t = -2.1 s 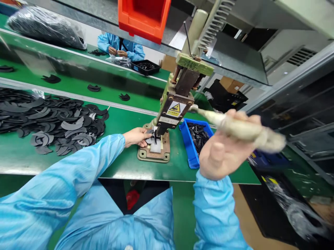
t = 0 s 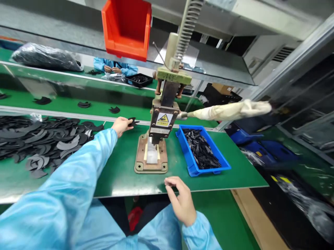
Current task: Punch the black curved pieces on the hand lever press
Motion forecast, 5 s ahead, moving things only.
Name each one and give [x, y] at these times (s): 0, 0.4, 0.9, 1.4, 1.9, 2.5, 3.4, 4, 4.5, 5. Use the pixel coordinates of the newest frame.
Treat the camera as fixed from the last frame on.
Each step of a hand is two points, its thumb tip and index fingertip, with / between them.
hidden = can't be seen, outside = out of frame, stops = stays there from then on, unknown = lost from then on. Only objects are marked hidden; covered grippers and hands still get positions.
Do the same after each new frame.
cloth-wrapped press lever: [227, 112] [227, 112] [227, 112] [227, 112] [227, 112] [227, 112] [210, 140] [187, 147] stops
black curved piece assembly: [133, 122] [123, 115] [125, 115] [127, 112] stops
small black plastic clip: hidden hidden hidden [192, 158] [148, 180] [149, 181] [152, 147] stops
left hand: [135, 120]/[129, 121] [134, 129]/[133, 128] [129, 120]/[125, 115] [136, 139]/[134, 133] [144, 189]/[149, 178] [145, 186]/[147, 183] [149, 148]/[152, 147] [120, 152]/[124, 147] [91, 142]/[101, 140] [112, 147]/[121, 142]
right hand: [169, 186]/[166, 182] [199, 159]/[198, 152] [201, 153]/[201, 152] [193, 156]/[191, 152] [155, 177]/[151, 174] [154, 178]/[149, 174] [202, 138]/[202, 140] [181, 163]/[184, 164] unknown

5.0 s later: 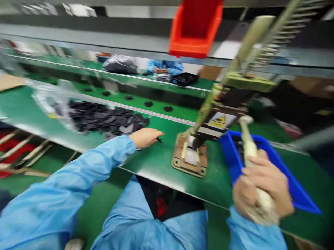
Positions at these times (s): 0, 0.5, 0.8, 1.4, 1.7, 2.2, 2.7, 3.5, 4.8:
cloth-wrapped press lever: [258, 166] [261, 167] [262, 169] [266, 167] [262, 167] [258, 165] [256, 163] [258, 163] outside
small black plastic clip: [192, 148] [192, 148] [192, 148] [192, 148] [192, 148] [192, 148] [192, 148] [192, 148] [194, 155]
black curved piece: [158, 140] [179, 146] [191, 146] [194, 148] [197, 148] [195, 152] [195, 152] [195, 152] [190, 155]
black curved piece: hidden hidden hidden hidden hidden hidden hidden [186, 147] [184, 154]
left hand: [158, 140]/[165, 139] [183, 144]/[177, 146] [196, 148]/[187, 147] [197, 152]/[192, 149] [196, 153]/[195, 151] [133, 140]/[140, 136] [134, 138]/[136, 139] [191, 147]/[183, 145] [190, 152]/[180, 153]

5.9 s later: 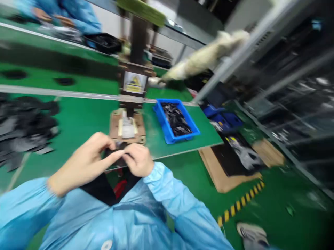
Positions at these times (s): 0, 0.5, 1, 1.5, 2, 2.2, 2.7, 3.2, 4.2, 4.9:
cloth-wrapped press lever: [201, 60] [201, 60] [201, 60] [201, 60] [201, 60] [201, 60] [201, 60] [201, 60] [161, 111] [162, 110]
small black plastic clip: [123, 147] [103, 104] [90, 77] stops
black curved piece: [120, 147] [110, 110] [102, 81] stops
black curved piece: [117, 150] [107, 106] [102, 82] stops
small black plastic clip: hidden hidden hidden [173, 129] [166, 128] [136, 154] [125, 163] [125, 163] [124, 123] [127, 121]
right hand: [120, 156]/[119, 156] [137, 154]/[135, 146] [164, 149]/[161, 145] [169, 126]/[172, 125] [168, 130]/[164, 125] [140, 155]/[136, 150] [130, 162]/[125, 158] [129, 163]/[121, 156] [158, 131]/[163, 137] [156, 130]/[161, 136]

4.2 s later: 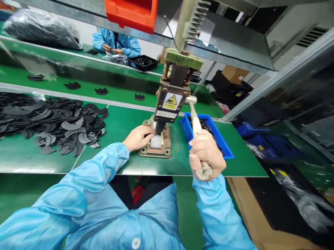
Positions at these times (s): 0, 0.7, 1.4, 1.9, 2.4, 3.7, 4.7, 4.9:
black curved piece: hidden hidden [108, 124] [136, 133] [138, 134] [153, 131] [157, 134] [157, 134]
left hand: [155, 135]/[158, 134] [89, 134]/[91, 126] [106, 116]/[102, 114] [133, 136]/[133, 135] [136, 134]/[138, 128] [161, 132]/[157, 129] [87, 122]/[70, 116] [87, 121]/[73, 116]

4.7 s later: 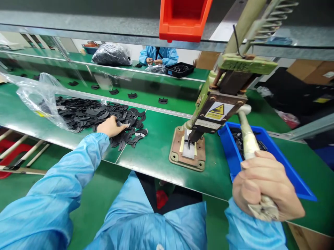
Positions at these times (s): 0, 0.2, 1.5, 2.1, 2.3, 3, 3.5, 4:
cloth-wrapped press lever: [252, 149] [252, 150] [252, 152] [252, 152] [252, 152] [252, 151] outside outside
small black plastic clip: [189, 142] [189, 142] [189, 142] [189, 142] [189, 142] [189, 142] [190, 149] [191, 171]
black curved piece: [188, 144] [188, 144] [188, 144] [188, 144] [188, 144] [188, 144] [189, 149] [187, 171]
black curved piece: hidden hidden [170, 144] [181, 138] [183, 140] [182, 141] [181, 148] [178, 168]
left hand: [128, 126]/[117, 120] [127, 125]/[119, 120] [174, 143]/[168, 144] [186, 140]/[182, 140] [187, 142]/[183, 141] [185, 142]/[184, 142] [188, 146]/[183, 147] [188, 168]/[181, 169]
right hand: [247, 179]/[246, 186] [241, 177]/[244, 185] [244, 179]/[245, 188] [245, 180]/[246, 188] [245, 180]/[245, 187] [250, 183]/[247, 190] [244, 141]/[267, 128] [181, 168]/[182, 168]

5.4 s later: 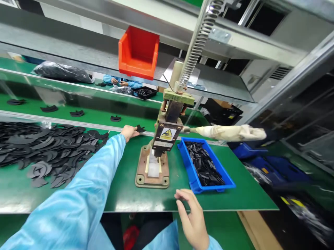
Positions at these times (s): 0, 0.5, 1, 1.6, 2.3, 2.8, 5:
small black plastic clip: hidden hidden hidden [197, 174] [146, 201] [143, 207] hidden
left hand: [140, 129]/[137, 131] [139, 141]/[138, 141] [138, 145]/[137, 146] [132, 160]/[130, 159] [141, 197]/[145, 200] [140, 201]/[144, 206] [112, 156]/[112, 148]
right hand: [180, 203]/[177, 194] [200, 172]/[201, 166] [202, 167]/[204, 169] [197, 172]/[199, 171] [150, 202]/[149, 197] [149, 204]/[147, 201] unknown

